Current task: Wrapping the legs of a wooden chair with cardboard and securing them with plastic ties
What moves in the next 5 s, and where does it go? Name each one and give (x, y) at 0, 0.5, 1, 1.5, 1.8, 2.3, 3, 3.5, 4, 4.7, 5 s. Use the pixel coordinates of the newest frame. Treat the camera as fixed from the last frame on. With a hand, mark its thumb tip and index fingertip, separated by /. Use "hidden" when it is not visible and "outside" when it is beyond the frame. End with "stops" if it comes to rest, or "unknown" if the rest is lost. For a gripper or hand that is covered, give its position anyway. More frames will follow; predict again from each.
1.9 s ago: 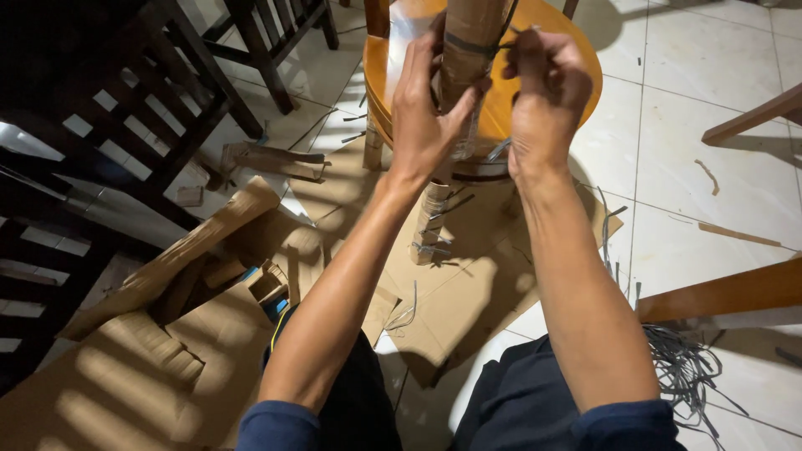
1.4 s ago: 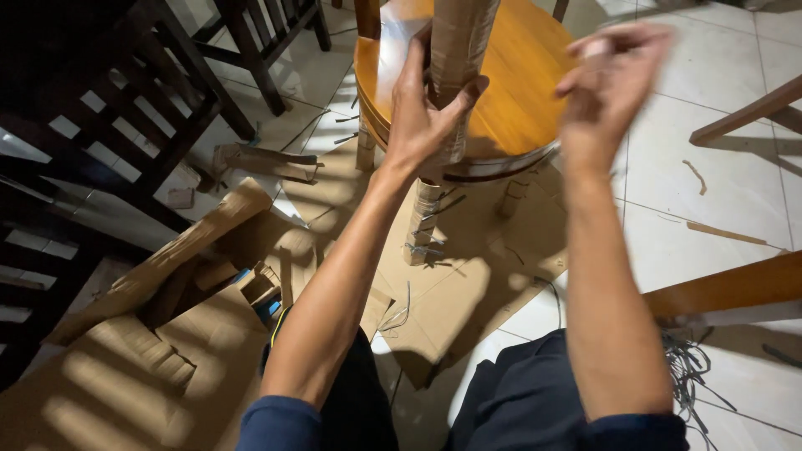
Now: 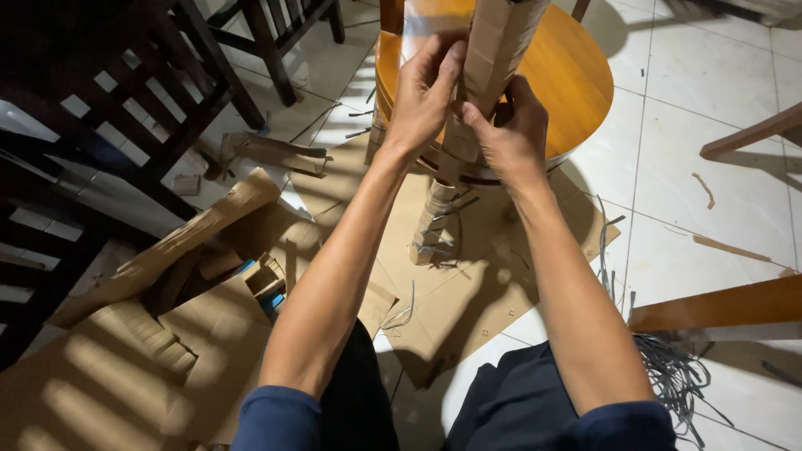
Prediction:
brown cardboard sleeve: (489, 65) (490, 65) (489, 58) (485, 70) (497, 58) (484, 64) (487, 62) (484, 67) (491, 70) (477, 92) (475, 86)
left hand: (463, 53)/(475, 36) (459, 62)/(465, 44) (459, 67)/(459, 51) (449, 101)/(451, 90) (446, 102)/(443, 93) (429, 107)/(425, 98) (435, 34)/(436, 15) (430, 12)/(436, 4) (458, 66)/(463, 45) (458, 107)/(455, 89) (462, 125)/(451, 91)
right hand: (463, 112)/(484, 87) (473, 87)/(517, 47) (476, 50)/(526, 16) (475, 52)/(499, 24) (460, 73)/(511, 37) (485, 90)/(501, 46) (508, 101)/(501, 70) (508, 107)/(500, 73) (488, 111)/(488, 127) (482, 96)/(481, 77) (482, 93)/(482, 84)

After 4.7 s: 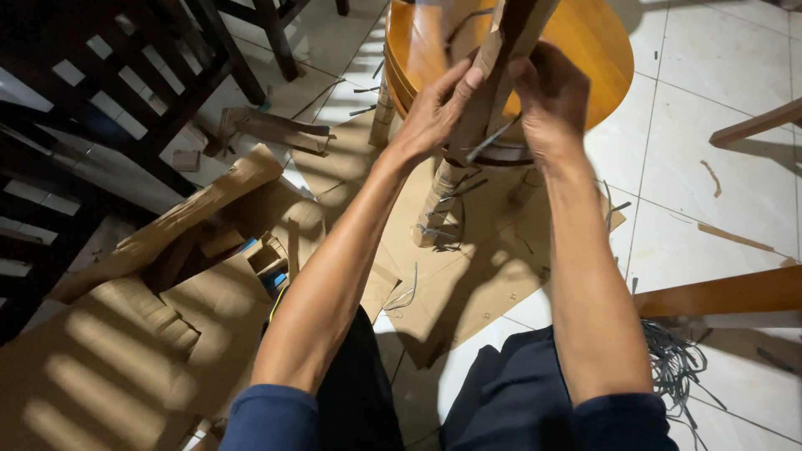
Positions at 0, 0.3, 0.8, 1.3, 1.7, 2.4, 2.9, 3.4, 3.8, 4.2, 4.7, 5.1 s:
brown cardboard sleeve: (499, 63) (497, 55) (501, 49) (511, 46) (506, 47) (519, 47) (503, 38) (507, 32) (509, 34) (502, 51) (509, 28) (550, 22)
wide dark grey plastic tie: (464, 24) (464, 24) (464, 24) (464, 24) (464, 24) (525, 61) (564, 86) (575, 42) (418, 13) (565, 89) (450, 39) (472, 55)
left hand: (478, 79)/(473, 60) (480, 99)/(469, 62) (476, 107)/(461, 54) (483, 122)/(480, 77) (466, 127)/(490, 67) (503, 54)/(468, 4) (523, 29)/outside (531, 40)/outside (526, 54)/outside outside (499, 6)/outside (509, 43)/(502, 22)
right hand: (509, 66)/(507, 45) (506, 62)/(506, 53) (474, 69)/(503, 37) (479, 53)/(519, 28) (508, 56)/(517, 26) (500, 46)/(519, 27) (599, 16)/outside outside outside (504, 13)/(511, 1) (555, 31)/(558, 18) (572, 30)/(567, 32)

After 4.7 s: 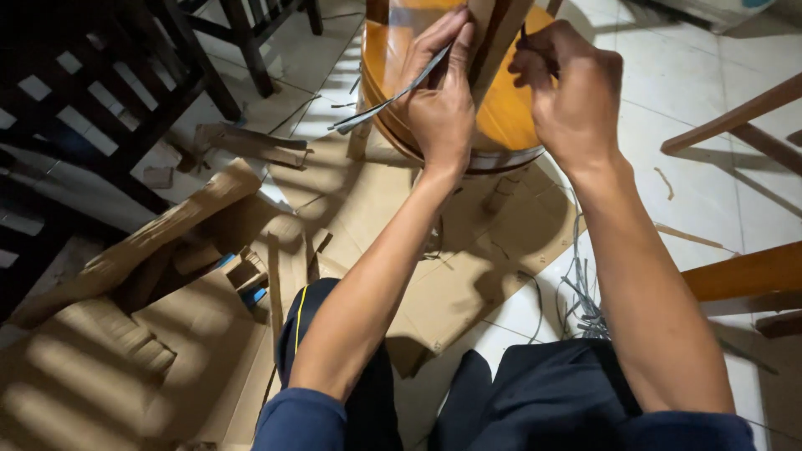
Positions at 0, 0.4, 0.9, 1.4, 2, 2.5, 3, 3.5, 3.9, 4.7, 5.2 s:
brown cardboard sleeve: (486, 56) (503, 56) stops
wide dark grey plastic tie: (432, 65) (441, 82) (467, 106) (498, 61) (498, 73) (521, 80) (533, 79) (514, 54) (505, 38) (509, 32) (505, 39)
left hand: (470, 36)/(466, 19) (481, 68)/(474, 50) (486, 102)/(489, 89) (503, 110)/(512, 97) (523, 134)/(530, 121) (496, 77)/(495, 49) (518, 63)/(493, 102) (519, 63)/(515, 69) (458, 39)/(462, 38) (441, 11)/(442, 13) (437, 16)/(441, 13)
right hand: (521, 57)/(523, 46) (536, 56)/(531, 59) (542, 74)/(543, 77) (517, 69)/(544, 63) (499, 89)/(497, 66) (496, 87)/(503, 79) (516, 70)/(523, 79) (513, 70)/(517, 83) (563, 37)/(561, 46) (531, 52)/(529, 38) (528, 48)/(521, 46)

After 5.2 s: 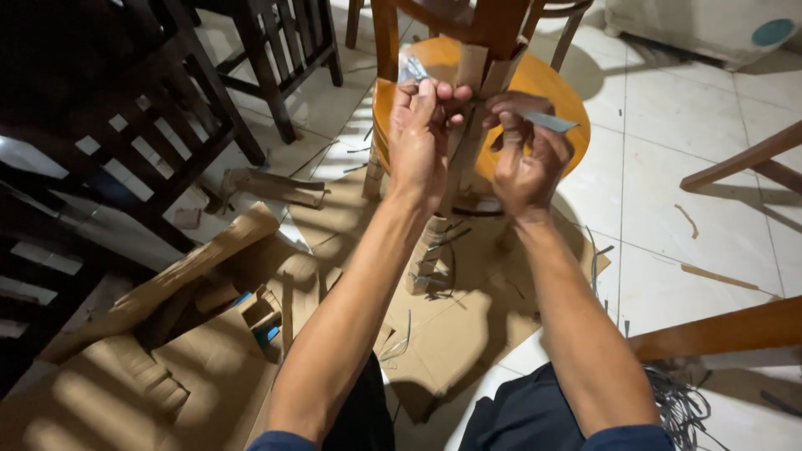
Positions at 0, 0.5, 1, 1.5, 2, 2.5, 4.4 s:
wide dark grey plastic tie: (482, 103) (487, 101) (495, 98) (505, 100) (501, 98) (487, 99) (501, 92)
left hand: (426, 82)/(431, 80) (496, 141)/(503, 124) (488, 101)/(492, 87) (493, 106)/(483, 96) (493, 96)/(491, 108) (470, 87)/(468, 92) unknown
right hand: (505, 109)/(498, 107) (490, 114)/(494, 92) (498, 112)/(495, 111) (510, 104)/(521, 79) (498, 104)/(511, 107) (514, 112)/(521, 111) (476, 283)/(475, 283)

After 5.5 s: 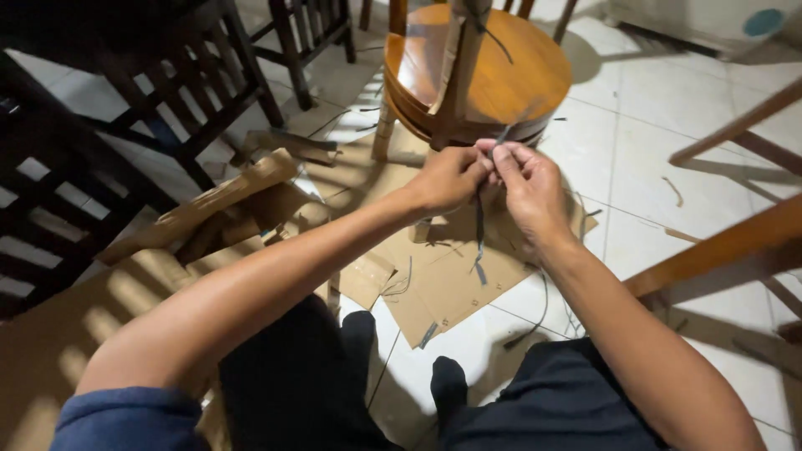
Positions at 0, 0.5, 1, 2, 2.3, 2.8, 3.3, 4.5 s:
brown cardboard sleeve: (460, 53) (460, 53) (446, 39) (436, 25) stops
thin grey plastic tie: (482, 175) (499, 97) (489, 84) (463, 55) (460, 43) (434, 83) (429, 61) (444, 65)
left hand: (488, 165)/(488, 176) (458, 87)/(418, 38) (441, 102)/(420, 51) (412, 45)/(420, 42) (408, 43)/(414, 36) (418, 70)/(423, 64) (413, 93)/(421, 74) (444, 77)/(432, 66)
right hand: (499, 146)/(483, 139) (499, 90)/(500, 88) (437, 65)/(447, 43) (473, 80)/(472, 72) (467, 77)/(463, 61) (452, 76)/(443, 57) (437, 66)/(434, 61) (448, 76)/(452, 68)

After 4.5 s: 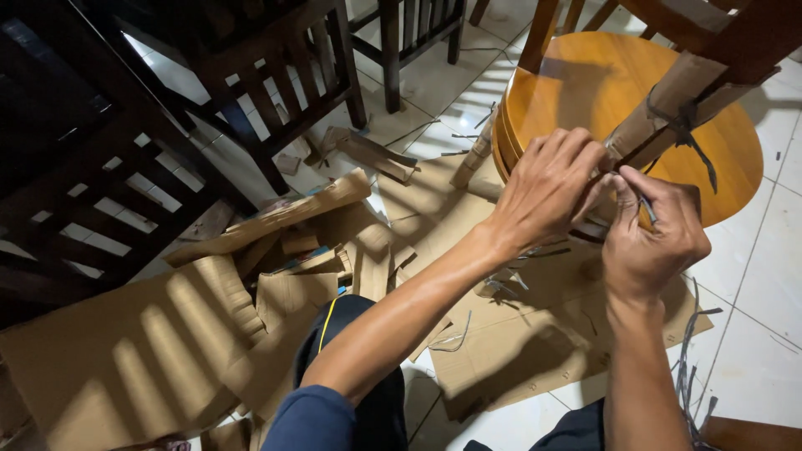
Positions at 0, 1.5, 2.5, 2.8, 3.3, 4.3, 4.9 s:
thin grey plastic tie: (617, 160) (627, 158) (641, 181) (635, 168) (634, 172) stops
left hand: (612, 178)/(596, 156) (594, 147)/(595, 145) (619, 157)/(622, 164) (589, 126)/(594, 136) (589, 137)/(596, 145) (590, 135)/(597, 140) (586, 133)/(592, 137)
right hand: (616, 174)/(628, 169) (652, 182)/(659, 183) (667, 183)/(664, 193) (674, 188)/(671, 190) (665, 184)/(666, 169) (665, 194)/(663, 196) (657, 189)/(650, 189)

